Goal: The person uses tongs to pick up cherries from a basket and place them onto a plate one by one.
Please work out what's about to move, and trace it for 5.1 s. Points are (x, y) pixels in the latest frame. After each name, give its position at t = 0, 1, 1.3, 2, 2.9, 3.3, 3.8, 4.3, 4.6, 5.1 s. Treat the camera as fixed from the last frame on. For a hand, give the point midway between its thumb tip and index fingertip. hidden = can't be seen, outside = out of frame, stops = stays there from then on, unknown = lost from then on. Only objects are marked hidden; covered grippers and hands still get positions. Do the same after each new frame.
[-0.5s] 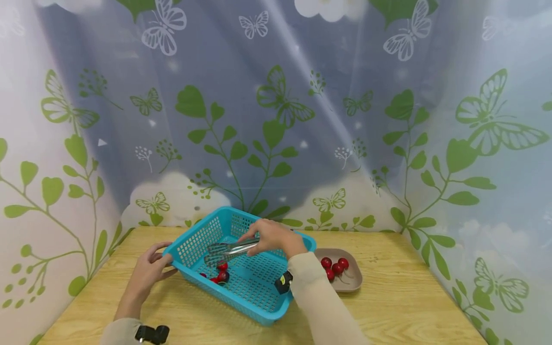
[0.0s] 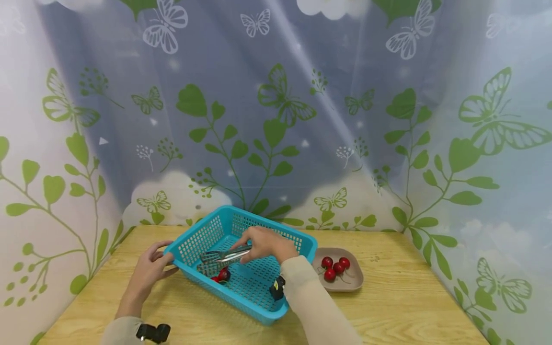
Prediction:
metal tongs: (226, 257) (224, 262) (223, 262) (224, 262) (225, 264) (224, 261) (227, 249) (234, 239) (243, 238) (259, 239)
red cherry: hidden hidden hidden hidden (204, 270) (200, 267) (199, 255) (204, 243) (211, 242) (228, 242)
right hand: (238, 254) (235, 258) (235, 259) (235, 259) (237, 261) (235, 258) (238, 246) (245, 236) (253, 236) (269, 238)

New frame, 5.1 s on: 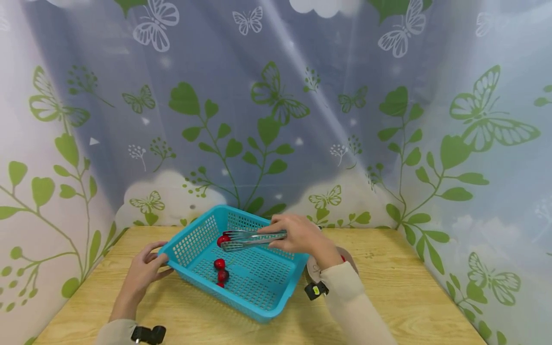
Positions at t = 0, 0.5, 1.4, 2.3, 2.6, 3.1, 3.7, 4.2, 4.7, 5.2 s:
metal tongs: (254, 238) (270, 240) (308, 249) (333, 249) (341, 248) (356, 250) (364, 258) (364, 257) (355, 246) (348, 243)
red cherry: (223, 241) (238, 241) (275, 245) (300, 243) (308, 243) (325, 243) (335, 253) (328, 258) stops
right hand: (264, 237) (279, 239) (314, 249) (337, 250) (344, 249) (359, 250) (365, 258) (363, 258) (354, 247) (348, 244)

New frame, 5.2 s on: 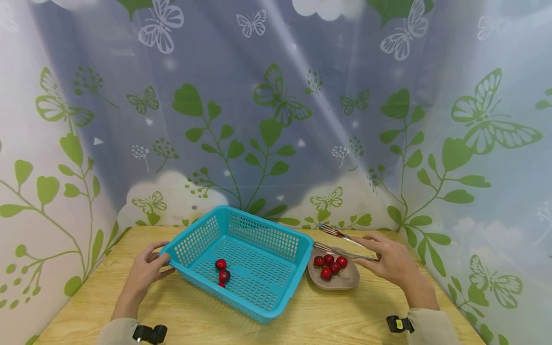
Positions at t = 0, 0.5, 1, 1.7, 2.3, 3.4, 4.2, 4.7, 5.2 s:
metal tongs: (349, 244) (340, 241) (330, 239) (292, 234) (271, 236) (241, 240) (235, 246) (238, 250) (238, 250)
right hand: (350, 246) (341, 243) (329, 241) (301, 233) (277, 233) (249, 235) (245, 240) (248, 245) (249, 245)

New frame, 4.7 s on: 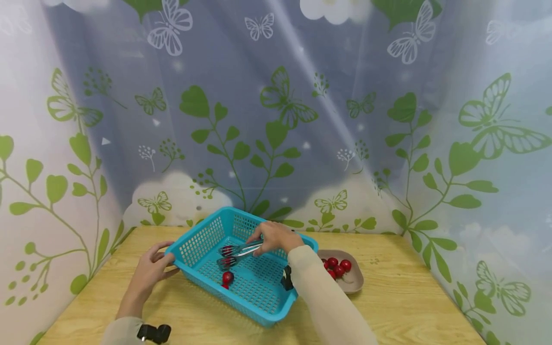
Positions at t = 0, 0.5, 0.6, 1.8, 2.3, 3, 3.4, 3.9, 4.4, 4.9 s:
metal tongs: (241, 251) (242, 251) (242, 251) (241, 236) (253, 233) (275, 234) (287, 236) (299, 238) (316, 241) (333, 246)
red cherry: (227, 261) (228, 259) (228, 258) (223, 241) (229, 239) (249, 237) (260, 238) (270, 241) (287, 242) (303, 247)
right hand: (252, 246) (253, 247) (253, 246) (252, 232) (263, 230) (282, 233) (294, 235) (304, 237) (321, 241) (337, 247)

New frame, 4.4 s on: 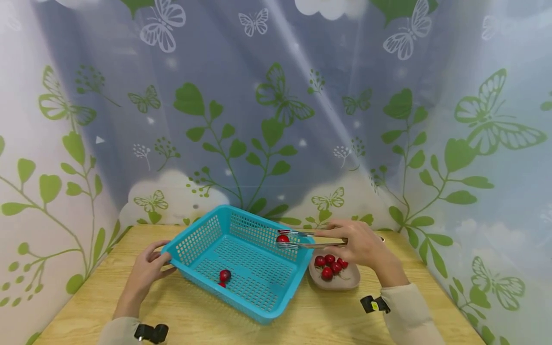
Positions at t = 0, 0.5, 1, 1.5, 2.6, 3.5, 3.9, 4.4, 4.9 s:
metal tongs: (312, 239) (329, 244) (350, 252) (359, 261) (366, 274) (359, 259) (346, 247) (328, 237) (304, 231)
red cherry: (283, 241) (299, 245) (320, 252) (333, 260) (342, 274) stops
right hand: (317, 239) (333, 245) (354, 252) (364, 262) (368, 272) (362, 257) (347, 246) (327, 238) (309, 233)

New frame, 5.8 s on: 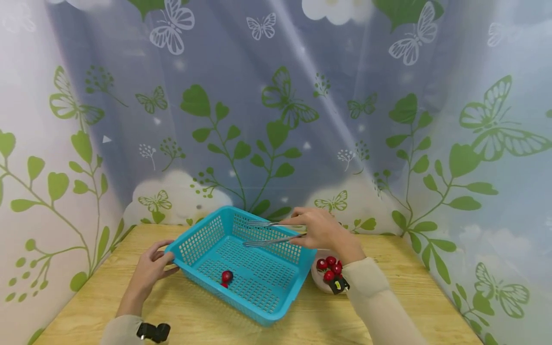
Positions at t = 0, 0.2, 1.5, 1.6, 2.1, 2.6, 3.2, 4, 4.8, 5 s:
metal tongs: (276, 233) (271, 233) (248, 248) (247, 250) (243, 258) (239, 261) (239, 250) (260, 244) (289, 244) (296, 245)
dark red cherry: (227, 276) (227, 276) (227, 276) (227, 276) (227, 276) (225, 275) (222, 261) (235, 250) (260, 248) (266, 247)
right hand: (284, 231) (279, 232) (259, 243) (258, 245) (253, 252) (251, 254) (252, 244) (271, 241) (298, 242) (303, 242)

